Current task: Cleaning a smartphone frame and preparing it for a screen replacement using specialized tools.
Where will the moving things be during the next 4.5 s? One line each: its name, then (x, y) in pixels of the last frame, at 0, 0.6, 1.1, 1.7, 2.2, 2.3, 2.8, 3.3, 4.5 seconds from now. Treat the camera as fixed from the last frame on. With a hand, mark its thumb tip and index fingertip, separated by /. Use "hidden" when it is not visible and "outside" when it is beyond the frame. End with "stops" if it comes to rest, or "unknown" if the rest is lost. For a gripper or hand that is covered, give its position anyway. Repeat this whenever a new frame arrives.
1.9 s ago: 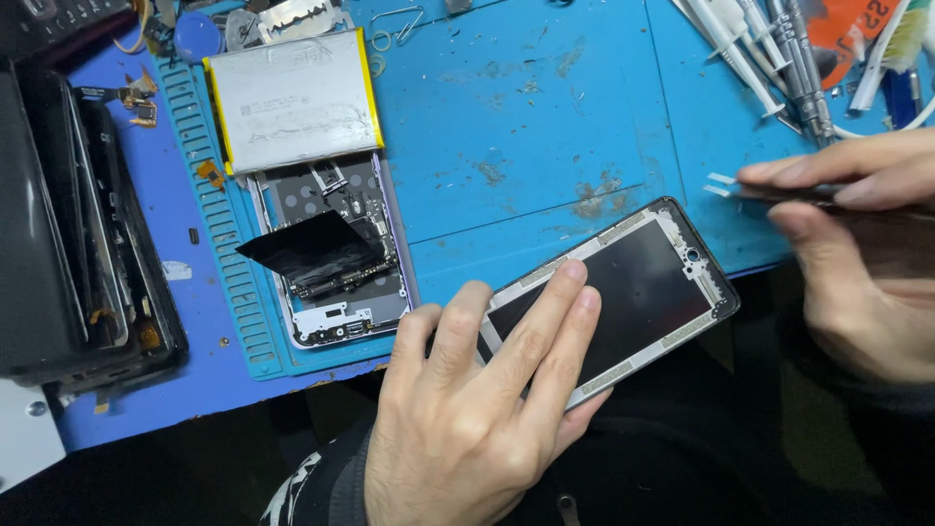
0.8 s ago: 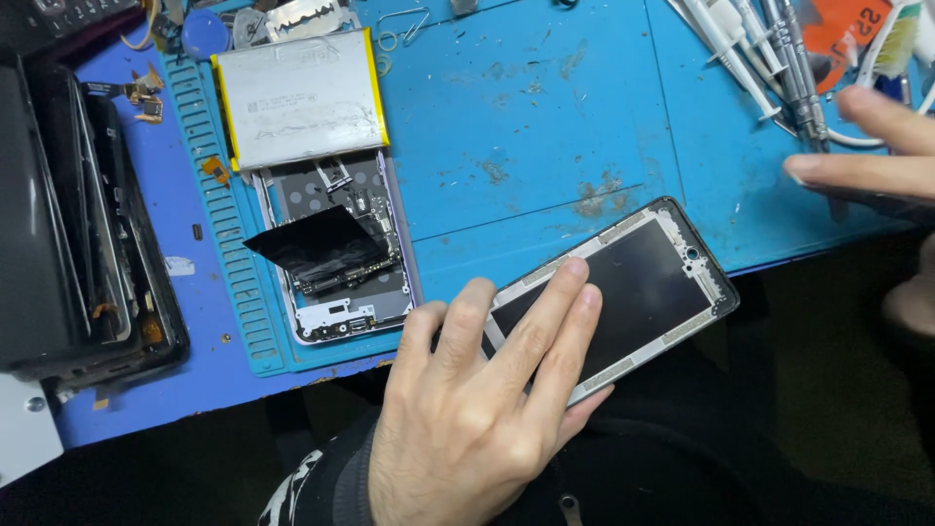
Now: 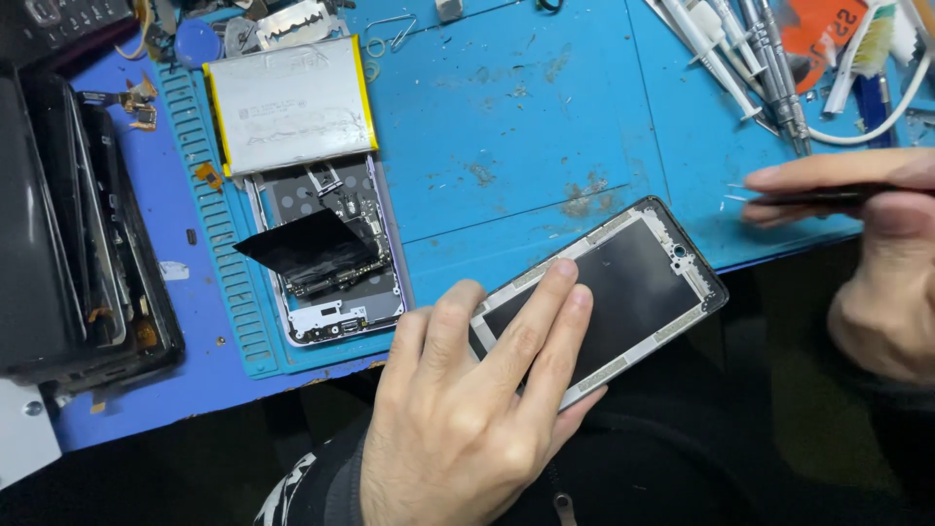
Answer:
black ESD tweezers: (859, 194) (801, 232) (807, 264) (824, 245) (848, 274) (847, 280) (915, 244) hidden (836, 217)
right hand: (885, 167)/(772, 180) (721, 217)/(784, 205) (718, 221)/(749, 249) (744, 209)/(746, 195) (744, 236)/(783, 218) (740, 237)/(789, 218) (814, 256)/(842, 241) (863, 260)/(857, 244) (734, 210)/(788, 183)

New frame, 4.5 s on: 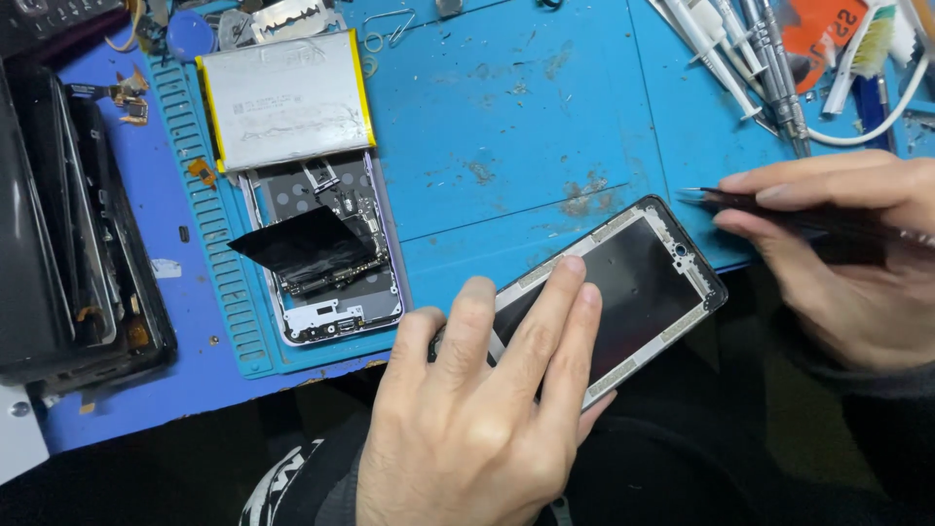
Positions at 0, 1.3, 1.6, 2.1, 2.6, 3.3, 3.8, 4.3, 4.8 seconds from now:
black ESD tweezers: (830, 218) (780, 298) (798, 286) (812, 265) (811, 264) (828, 175) stops
left hand: (600, 389)/(582, 286) (595, 391)/(583, 294) (597, 391)/(584, 291) (609, 380)/(580, 295) (597, 369)/(583, 296) (595, 375)/(580, 301) (579, 363)/(575, 298) (578, 371)/(581, 302) (583, 361)/(582, 298)
right hand: (730, 210)/(784, 184) (736, 262)/(710, 226) (755, 267)/(728, 218) (697, 216)/(731, 215) (693, 220)/(719, 218) (718, 168)/(759, 160) (726, 177)/(768, 173) (730, 185)/(779, 179) (730, 175)/(777, 159)

